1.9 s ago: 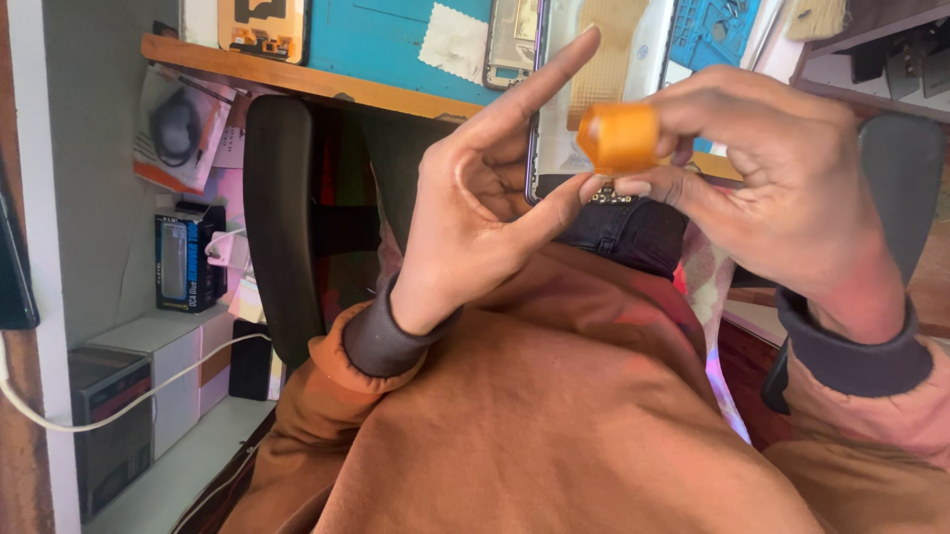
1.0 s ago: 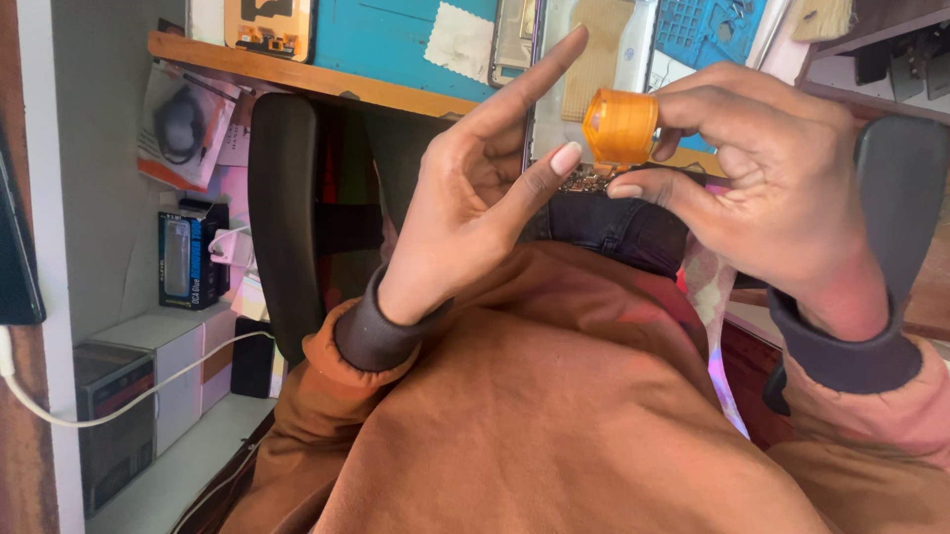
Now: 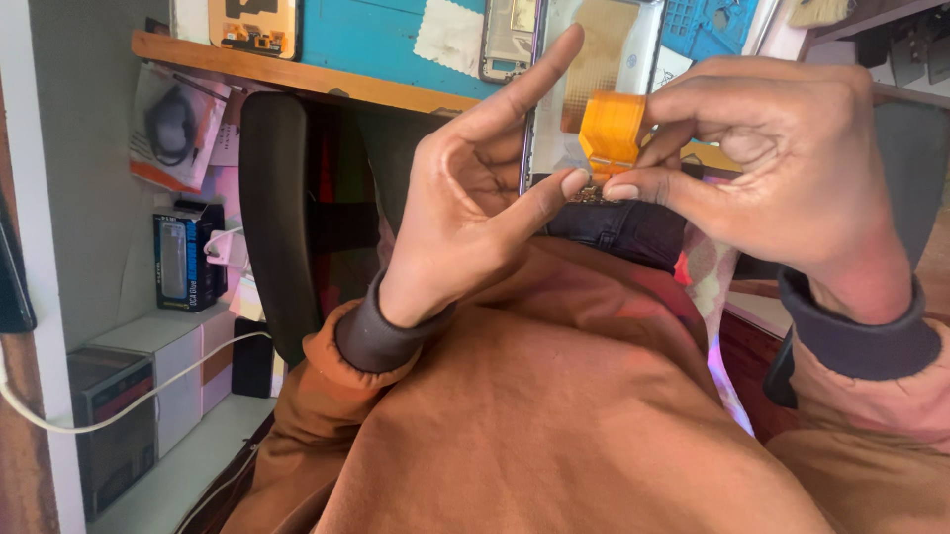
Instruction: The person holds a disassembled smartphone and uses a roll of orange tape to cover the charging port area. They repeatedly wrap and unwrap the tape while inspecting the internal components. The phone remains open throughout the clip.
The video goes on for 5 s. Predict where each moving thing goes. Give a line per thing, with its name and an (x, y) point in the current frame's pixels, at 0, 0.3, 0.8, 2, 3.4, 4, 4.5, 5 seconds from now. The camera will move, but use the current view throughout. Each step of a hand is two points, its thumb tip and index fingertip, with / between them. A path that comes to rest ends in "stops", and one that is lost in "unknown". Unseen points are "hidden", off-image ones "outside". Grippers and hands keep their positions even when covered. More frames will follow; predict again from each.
opened smartphone with orange flex cable: (594, 67) (591, 69) (595, 71) (597, 72) (594, 68) (589, 63) (566, 57) (567, 52)
left hand: (580, 179)/(562, 42) (574, 185)/(561, 35) (565, 195)/(557, 48) (583, 200)/(557, 46) (566, 201)/(548, 48) (569, 195)/(539, 39) (558, 187)/(508, 24) (555, 190)/(515, 31)
right hand: (619, 173)/(643, 116) (613, 170)/(633, 122) (619, 171)/(634, 130) (624, 174)/(640, 135) (610, 201)/(637, 156) (600, 215)/(620, 151) (604, 193)/(635, 131) (604, 187)/(612, 141)

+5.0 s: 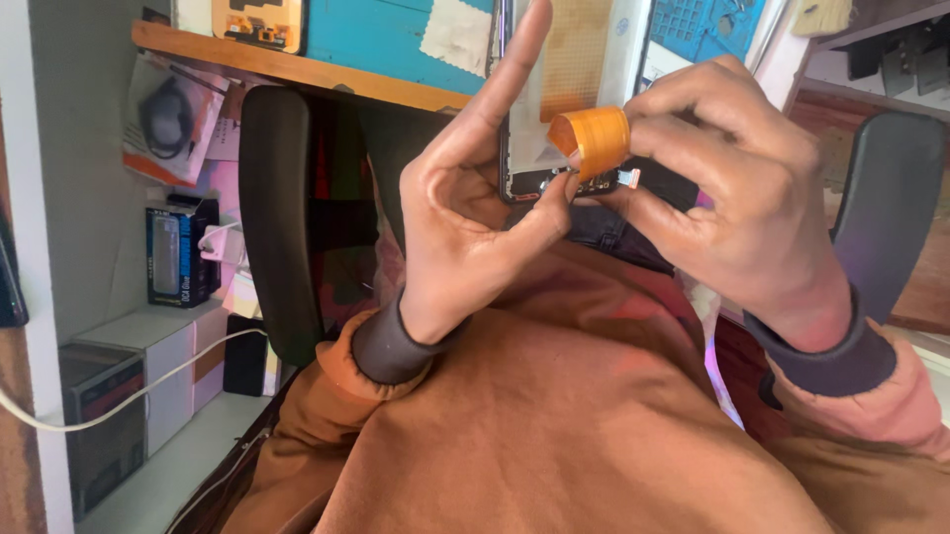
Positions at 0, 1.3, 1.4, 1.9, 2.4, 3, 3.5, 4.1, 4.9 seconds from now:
opened smartphone with orange flex cable: (579, 52) (569, 50) (564, 50) (561, 52) (576, 65) (617, 90) (643, 97) (652, 101) (642, 100)
left hand: (565, 189)/(529, 29) (559, 152)/(521, 32) (551, 150)/(514, 28) (550, 167)/(508, 38) (562, 172)/(522, 58) (583, 199)/(566, 88) (606, 213)/(594, 116) (612, 211)/(596, 112) (620, 215)/(567, 74)
right hand: (611, 187)/(622, 141) (586, 168)/(609, 132) (588, 174)/(617, 136) (592, 193)/(601, 156) (659, 133)/(608, 85) (600, 148)/(644, 86) (644, 83)/outside (664, 87)/outside (662, 83)/(703, 11)

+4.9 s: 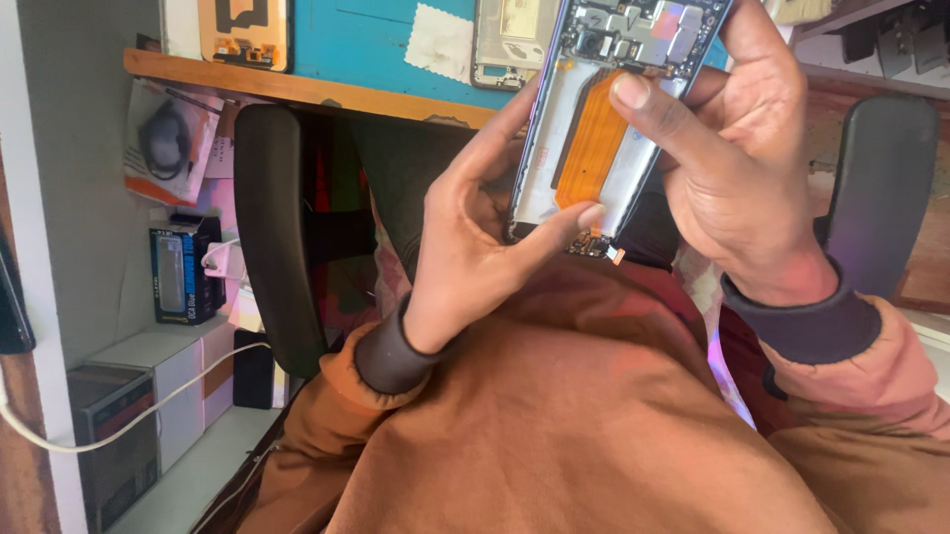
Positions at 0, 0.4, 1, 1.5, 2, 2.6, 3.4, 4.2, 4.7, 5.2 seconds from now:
opened smartphone with orange flex cable: (609, 104) (608, 99) (608, 100) (622, 99) (564, 92) (555, 128) (553, 111) (543, 106) (548, 114) (527, 88)
left hand: (595, 218)/(534, 82) (603, 234)/(539, 95) (603, 240)/(559, 98) (595, 257)/(575, 106) (572, 265)/(576, 134) (536, 273)/(582, 163) (535, 273)/(578, 172) (534, 272)/(572, 167) (545, 267)/(574, 176) (537, 255)/(558, 156)
right hand: (625, 87)/(662, 13) (625, 83)/(665, 30) (624, 83)/outside (641, 78)/(665, 0) (618, 227)/(576, 221) (600, 266)/(583, 243) (550, 251)/(572, 228) (575, 252)/(563, 231) (583, 252)/(566, 232) (573, 227)/(572, 195)

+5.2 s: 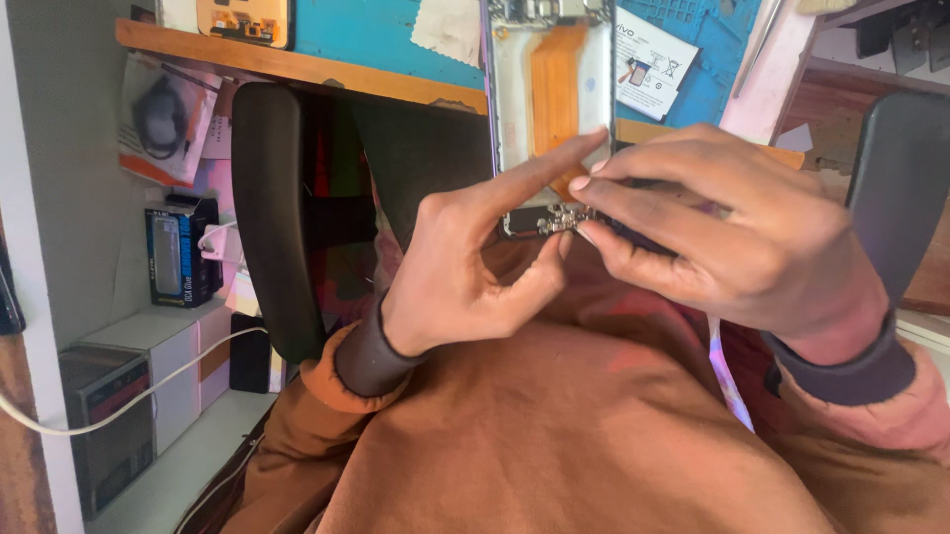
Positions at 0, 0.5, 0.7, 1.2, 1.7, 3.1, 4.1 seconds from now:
opened smartphone with orange flex cable: (552, 71) (557, 68) (555, 76) (572, 72) (597, 83) (541, 76) (554, 71)
left hand: (554, 246)/(581, 144) (538, 241)/(580, 141) (545, 240)/(584, 147) (543, 239)/(585, 134) (543, 241)/(590, 127) (572, 238)/(572, 124) (527, 178)/(516, 77)
right hand: (592, 219)/(595, 185) (586, 213)/(582, 185) (591, 209)/(587, 186) (588, 211)/(604, 185) (585, 216)/(606, 194) (588, 236)/(571, 199) (568, 231)/(554, 199)

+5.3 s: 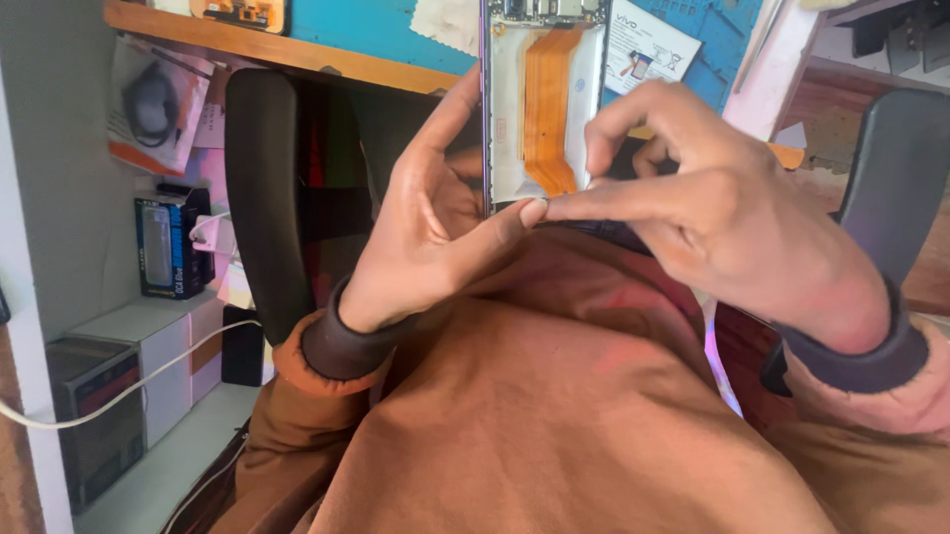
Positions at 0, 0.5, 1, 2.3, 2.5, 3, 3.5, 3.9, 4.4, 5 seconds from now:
opened smartphone with orange flex cable: (546, 67) (557, 69) (536, 62) (526, 57) (536, 65) (543, 72) (542, 70) (553, 76) (548, 79) (546, 80)
left hand: (533, 208)/(489, 59) (539, 226)/(479, 55) (528, 218)/(453, 43) (530, 205)/(451, 40) (534, 210)/(465, 44) (539, 216)/(473, 58) (542, 210)/(476, 59) (545, 206)/(479, 59) stops
right hand: (634, 197)/(548, 206) (648, 194)/(561, 208) (593, 233)/(577, 174) (568, 214)/(568, 171) (577, 205)/(573, 178) (580, 211)/(573, 184) (573, 208)/(571, 180) stops

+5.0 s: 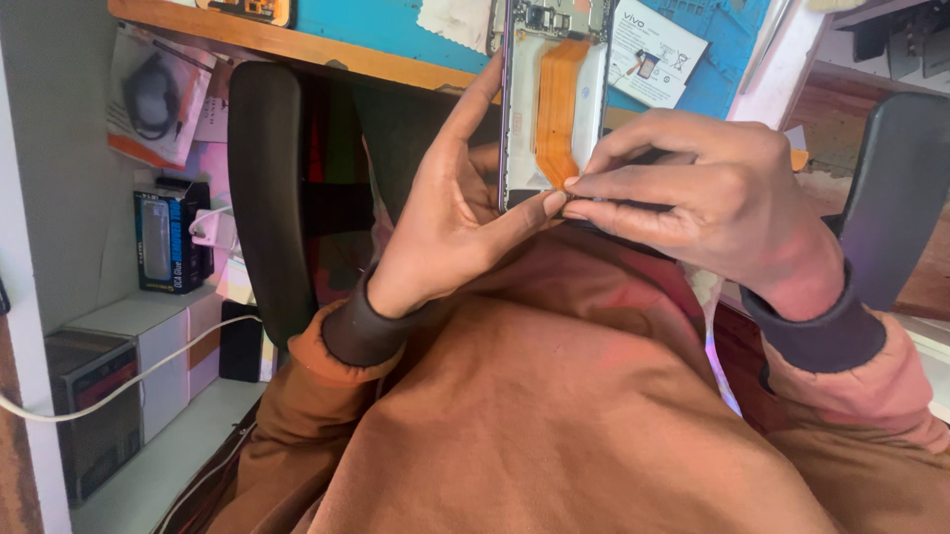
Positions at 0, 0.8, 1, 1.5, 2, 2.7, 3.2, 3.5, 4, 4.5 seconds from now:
opened smartphone with orange flex cable: (557, 74) (553, 62) (553, 62) (549, 56) (540, 48) (534, 49) (524, 44) (529, 61) (552, 79) (554, 88)
left hand: (553, 201)/(495, 52) (542, 195)/(486, 49) (541, 199)/(483, 49) (540, 196)/(477, 39) (551, 189)/(457, 31) (559, 199)/(441, 30) (552, 191)/(419, 26) (553, 199)/(410, 81) (563, 203)/(443, 110) (564, 198)/(447, 112)
right hand: (579, 206)/(585, 178) (580, 189)/(584, 168) (583, 195)/(584, 172) (587, 212)/(583, 171) (584, 213)/(588, 149) (594, 205)/(662, 78) (594, 203)/(716, 62) (602, 188)/(621, 127) (605, 177)/(627, 141) (605, 172)/(620, 140)

